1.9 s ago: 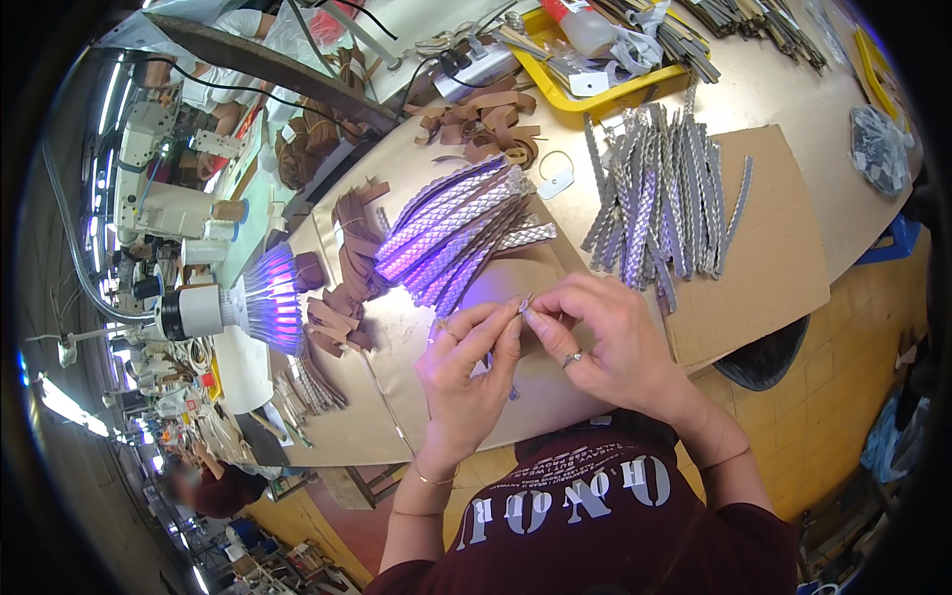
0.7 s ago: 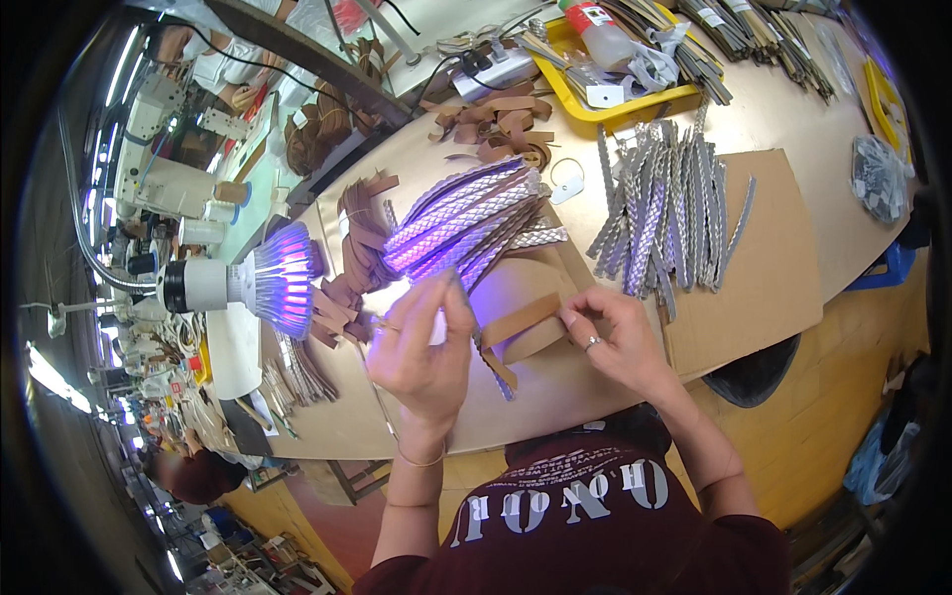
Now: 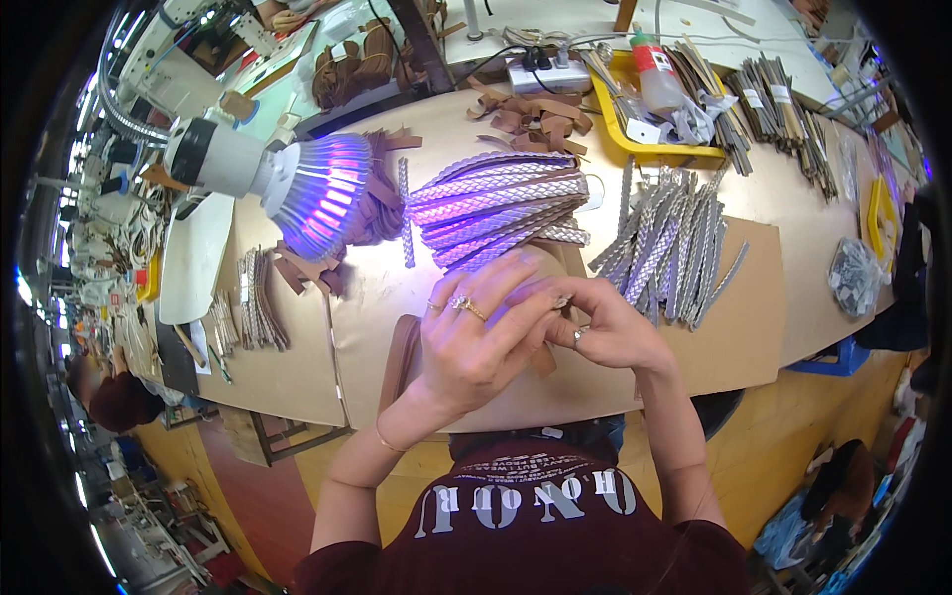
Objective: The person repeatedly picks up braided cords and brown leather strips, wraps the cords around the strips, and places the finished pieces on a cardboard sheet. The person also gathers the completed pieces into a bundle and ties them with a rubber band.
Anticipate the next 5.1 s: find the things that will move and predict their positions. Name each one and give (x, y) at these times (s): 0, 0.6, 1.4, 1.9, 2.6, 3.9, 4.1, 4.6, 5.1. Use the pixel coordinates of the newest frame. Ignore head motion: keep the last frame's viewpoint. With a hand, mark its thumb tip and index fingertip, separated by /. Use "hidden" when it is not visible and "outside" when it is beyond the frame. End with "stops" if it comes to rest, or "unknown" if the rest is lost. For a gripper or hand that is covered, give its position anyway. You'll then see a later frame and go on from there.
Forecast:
silver braided strip: (559, 302) (551, 287) (522, 296) (522, 297) (526, 296) (520, 302) (527, 292) (515, 185) (533, 189)
brown leather strip: (519, 301) (503, 297) (503, 297) (503, 297) (506, 295) (513, 299) (517, 301) (496, 198) hidden
left hand: (534, 315)/(537, 286) (485, 310)/(499, 286) (555, 359)/(531, 312) (568, 357)/(540, 300) (570, 374)/(542, 303) (569, 371)/(538, 305) (561, 369)/(536, 302) (562, 297)/(481, 164) (534, 257)/(512, 158)
right hand: (531, 327)/(514, 302) (569, 270)/(539, 246) (570, 292)/(578, 280) (578, 290)/(581, 288) (572, 287)/(582, 295) (554, 299)/(573, 319) (566, 280)/(566, 294) (566, 178)/(564, 205) (574, 192)/(590, 191)

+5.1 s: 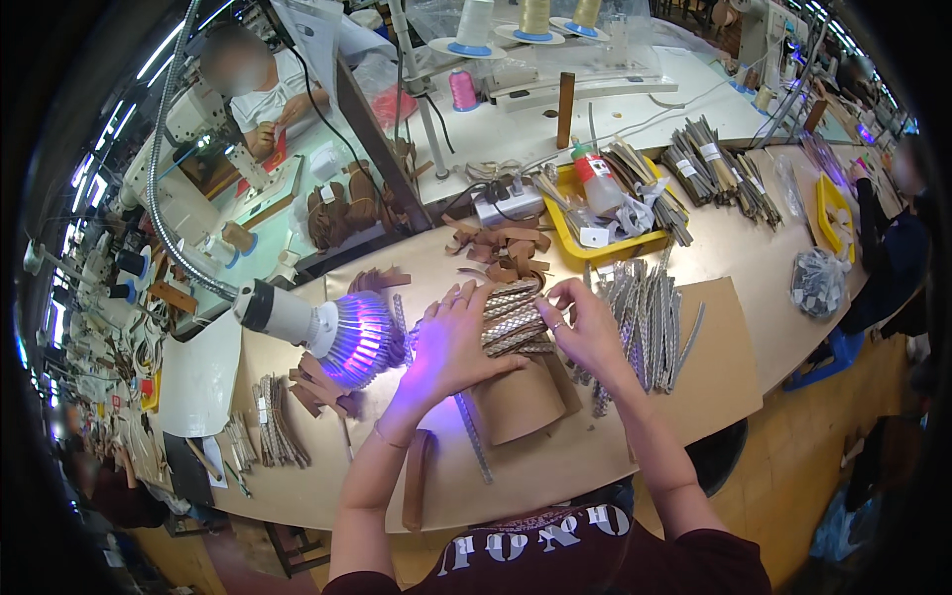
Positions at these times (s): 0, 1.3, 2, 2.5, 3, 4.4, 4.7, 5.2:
silver braided strip: (692, 341) (692, 341) (692, 341) (692, 341) (692, 341) (692, 341) (686, 346) (714, 351)
brown leather strip: hidden hidden hidden (427, 442) (358, 550) (516, 402) stops
left hand: (519, 365)/(488, 287) (508, 396)/(473, 329) (425, 437)/(416, 430) (429, 439)/(423, 429) (348, 541)/(336, 535) (437, 428)/(427, 412) (425, 437)/(418, 425) (473, 452)/(469, 439)
right hand: (543, 305)/(556, 301) (695, 322)/(705, 324) (679, 335)/(683, 325) (454, 472)/(440, 430) (449, 473)/(429, 441) (718, 336)/(721, 339) (691, 327)/(705, 330) (727, 324)/(725, 335)

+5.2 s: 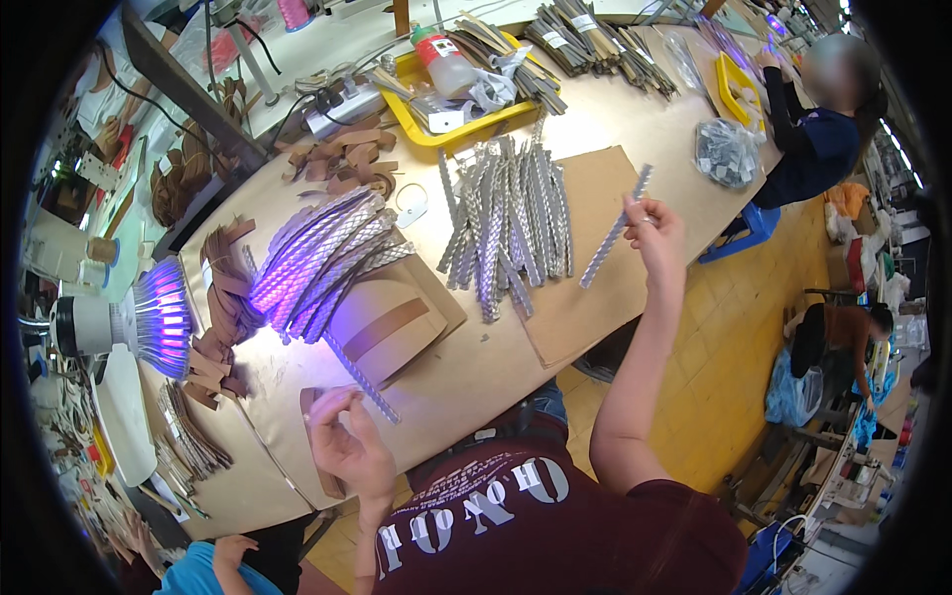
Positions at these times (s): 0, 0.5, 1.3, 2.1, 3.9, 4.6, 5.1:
silver braided strip: (616, 228) (359, 345) (318, 349) (298, 370) (323, 370) (364, 345) (383, 334)
left hand: (356, 404)/(345, 391) (332, 360)/(337, 329) (356, 415)/(351, 405) (406, 393)/(372, 368) (442, 376)/(391, 342) (449, 377)/(399, 350) (444, 377)/(397, 352)
right hand: (626, 196)/(625, 209) (421, 337)/(429, 316) (326, 305)/(319, 300) (375, 328)/(354, 310) (370, 344)/(370, 318) (383, 326)/(412, 304) (408, 314)/(433, 289)

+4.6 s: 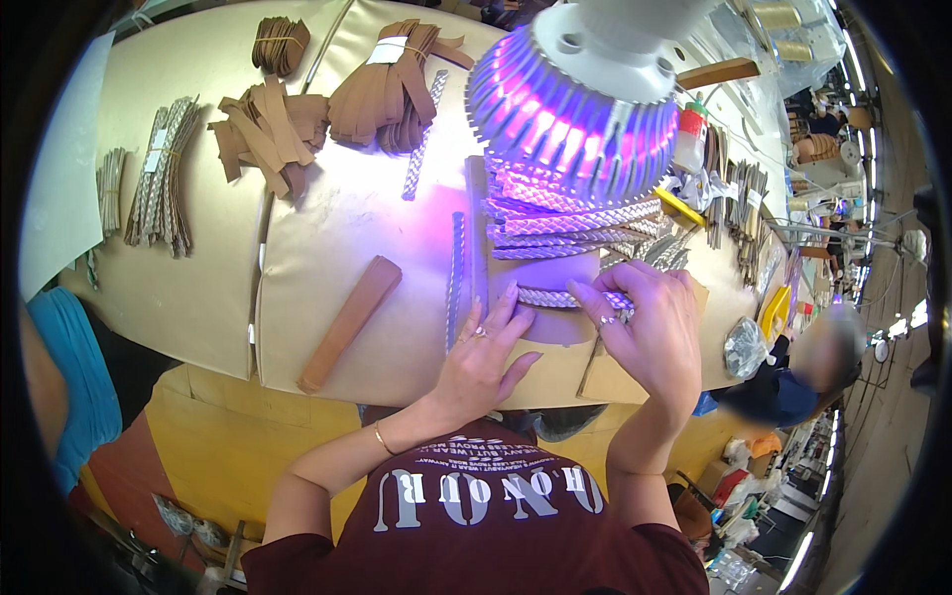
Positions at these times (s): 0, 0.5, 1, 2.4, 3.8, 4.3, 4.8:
silver braided strip: (573, 300) (572, 301) (559, 299) (572, 297) (570, 295) (563, 296) (550, 297)
left hand: (535, 358)/(526, 307) (524, 352)/(522, 306) (512, 351)/(507, 306) (535, 356)/(541, 296) (549, 369)/(544, 306) (548, 365)/(530, 294) (537, 367)/(525, 295)
right hand: (578, 293)/(605, 296) (596, 300)/(620, 298) (585, 298)/(603, 300) (591, 300)/(602, 275) (613, 305)/(614, 288) (597, 304)/(593, 296) (589, 301)/(578, 295)

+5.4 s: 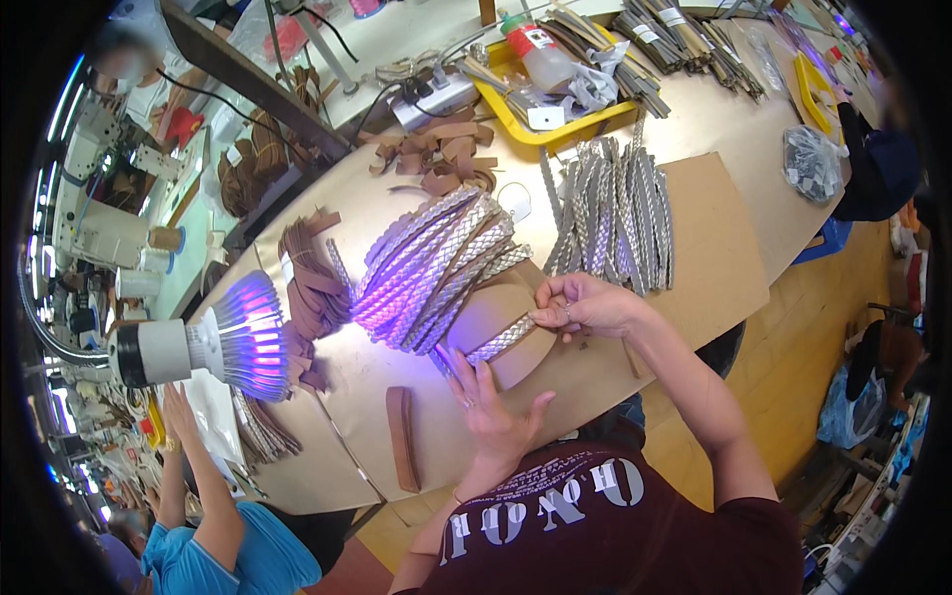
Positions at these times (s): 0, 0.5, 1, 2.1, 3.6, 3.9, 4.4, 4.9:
silver braided strip: (503, 339) (481, 354) (503, 343) (510, 342) (445, 214) (415, 225) stops
brown leather strip: (506, 345) (482, 362) (504, 349) hidden hidden (413, 221) stops
left hand: (552, 388)/(480, 359) (535, 401)/(471, 385) (560, 384)/(515, 343) (569, 387)/(519, 343) (420, 270)/(398, 249) (369, 330)/(353, 316) (410, 403)/(397, 397) (414, 405)/(401, 400)
right hand: (532, 315)/(539, 310) (527, 330)/(536, 331) (526, 333)/(543, 328) (525, 326)/(538, 317) (481, 191)/(501, 185) (584, 189)/(587, 191) (546, 316)/(557, 307) (456, 186)/(442, 159)

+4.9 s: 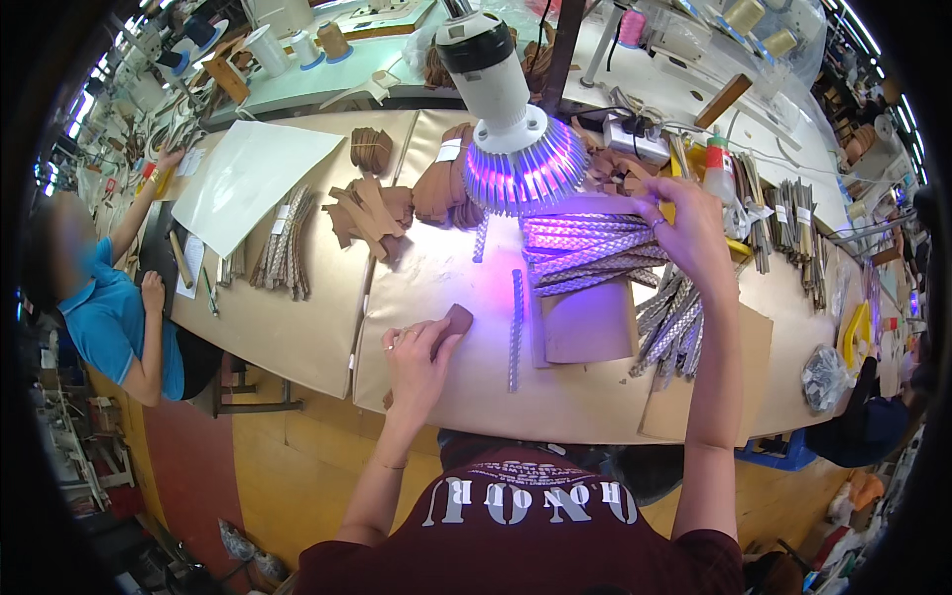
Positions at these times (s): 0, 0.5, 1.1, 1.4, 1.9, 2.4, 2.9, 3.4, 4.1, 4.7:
brown leather strip: hidden hidden hidden hidden hidden (453, 330) (432, 364) (441, 363) (443, 359) (581, 370)
left hand: (455, 336)/(446, 323) (456, 341)/(446, 325) (455, 339)/(447, 324) (452, 337)/(449, 330) (443, 329)/(444, 320) (449, 332)/(450, 317) (459, 316)/(465, 313) (472, 311)/(473, 309) (466, 308)/(465, 305) (511, 376)/(507, 317)
right hand: (647, 207)/(650, 184) (670, 255)/(662, 241) (650, 315)/(672, 300) (543, 376)/(546, 362) (474, 344)/(480, 318) (476, 328)/(488, 318) (476, 328)/(482, 320) (482, 323)/(488, 310) (463, 369)/(464, 362) (593, 434)/(606, 424)

